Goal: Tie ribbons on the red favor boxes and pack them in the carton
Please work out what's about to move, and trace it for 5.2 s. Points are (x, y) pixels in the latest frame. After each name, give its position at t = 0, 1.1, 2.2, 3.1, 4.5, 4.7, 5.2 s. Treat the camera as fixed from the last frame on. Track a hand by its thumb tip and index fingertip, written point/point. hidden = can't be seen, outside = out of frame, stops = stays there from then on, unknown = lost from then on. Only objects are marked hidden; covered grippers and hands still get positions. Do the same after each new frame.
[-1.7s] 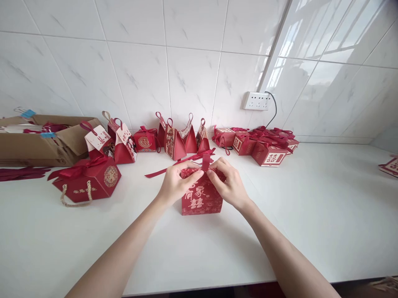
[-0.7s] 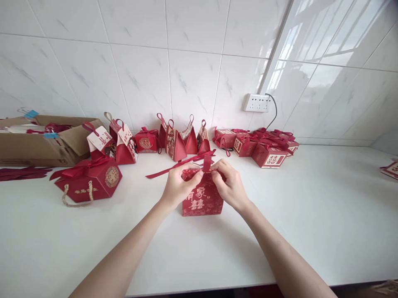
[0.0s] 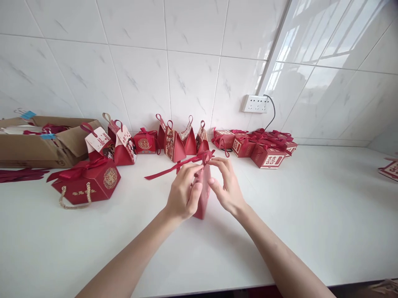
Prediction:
large red triangular favor box with ribbon loop: (202, 194) (206, 197) (207, 196) (210, 197) (213, 201) (214, 202) (211, 202)
left hand: (200, 181)/(207, 170) (211, 180)/(208, 180) (210, 179)/(209, 177) (212, 180)/(210, 179) (214, 182)/(213, 184) (216, 182)/(212, 189) (215, 181)/(212, 184)
right hand: (205, 176)/(205, 166) (209, 172)/(209, 172) (216, 165)/(215, 169) (218, 164)/(219, 168) (218, 170)/(219, 173) (220, 168)/(221, 172) (221, 166)/(223, 169)

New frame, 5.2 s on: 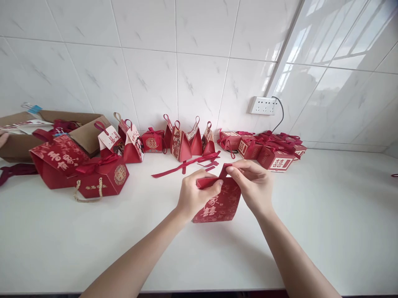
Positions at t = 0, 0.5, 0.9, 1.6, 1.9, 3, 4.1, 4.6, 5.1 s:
large red triangular favor box with ribbon loop: (218, 201) (207, 186) (210, 196) (215, 200) (215, 200) (214, 200) (214, 200) (217, 218) (238, 213)
left hand: (222, 181)/(219, 183) (199, 169)/(207, 163) (206, 168)/(203, 159) (216, 179)/(216, 176) (215, 178)/(214, 178) (213, 178)/(212, 172) (215, 180)/(211, 175) (211, 172)/(220, 178) (232, 198)/(232, 196)
right hand: (229, 165)/(231, 169) (199, 187)/(211, 161) (216, 172)/(218, 177) (219, 169)/(220, 173) (219, 168)/(221, 171) (220, 171)/(219, 175) (220, 171)/(220, 176) (239, 167)/(238, 176) (248, 159)/(242, 162)

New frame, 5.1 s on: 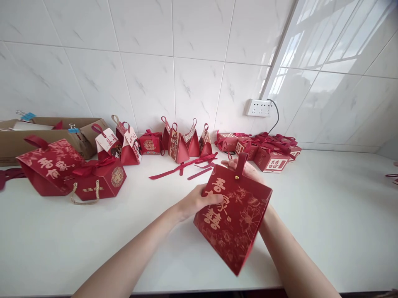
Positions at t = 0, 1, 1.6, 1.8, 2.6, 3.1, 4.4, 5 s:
large red triangular favor box with ribbon loop: (233, 214) hidden hidden (205, 203) (208, 205) (209, 201) stops
left hand: (226, 198)/(227, 196) (222, 194)/(225, 202) (222, 188)/(230, 197) (189, 161)/(203, 174) (215, 184)/(217, 186) (204, 177)/(213, 184) (209, 177)/(207, 176) (208, 177)/(207, 176)

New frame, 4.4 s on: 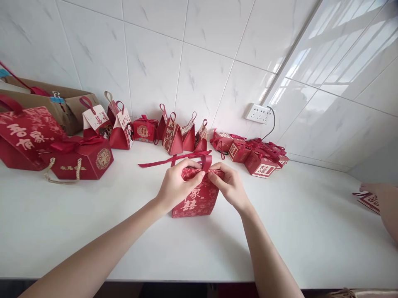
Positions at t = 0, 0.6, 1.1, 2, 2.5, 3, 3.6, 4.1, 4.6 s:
large red triangular favor box with ribbon loop: (197, 195) (197, 196) (197, 197) (201, 178) (203, 178) (199, 208) (199, 205) (199, 208) (200, 208)
left hand: (202, 172)/(200, 171) (200, 172)/(200, 170) (202, 175)/(201, 174) (207, 206)/(223, 198) (200, 177)/(203, 160) (194, 177)/(201, 185) (210, 177)/(203, 181) (207, 176)/(198, 181) (207, 176)/(200, 181)
right hand: (207, 172)/(208, 176) (207, 172)/(207, 172) (210, 167)/(210, 170) (224, 161)/(225, 166) (222, 165)/(210, 158) (218, 167)/(215, 173) stops

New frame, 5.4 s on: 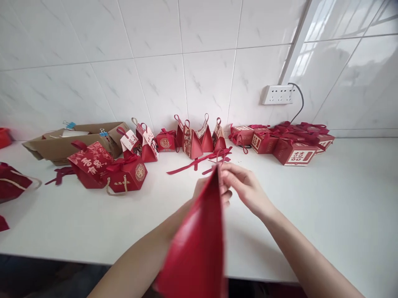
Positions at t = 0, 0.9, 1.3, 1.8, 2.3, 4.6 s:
large red triangular favor box with ribbon loop: (198, 238) (262, 265) outside hidden hidden hidden
right hand: (225, 169)/(216, 172) (268, 191)/(258, 173) (349, 232)/(319, 210) unknown

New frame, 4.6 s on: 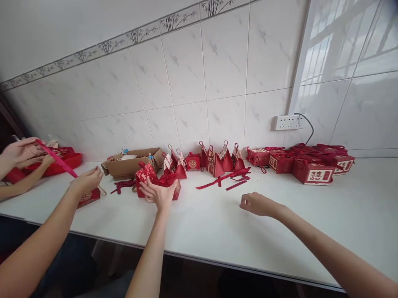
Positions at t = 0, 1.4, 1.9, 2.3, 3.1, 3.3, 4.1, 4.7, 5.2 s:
red hexagonal favor box with bow and rope handle: (168, 187) (241, 185) (239, 185) (239, 186) (236, 191) (238, 194) (243, 195) (238, 183) (237, 183)
left hand: (181, 184)/(171, 177) (236, 199)/(234, 173) (236, 199)/(236, 173) (230, 198)/(235, 174) (227, 187)/(227, 172) (232, 189)/(234, 183) (238, 186)/(230, 196) (229, 182)/(224, 193) (229, 183)/(222, 194)
right hand: (243, 205)/(243, 208) (273, 171)/(262, 165) (246, 182)/(246, 182) (249, 179)/(244, 169) (246, 181)/(246, 184) (248, 175)/(251, 185) (245, 178)/(251, 187) (253, 181)/(258, 187) (253, 182)/(253, 185)

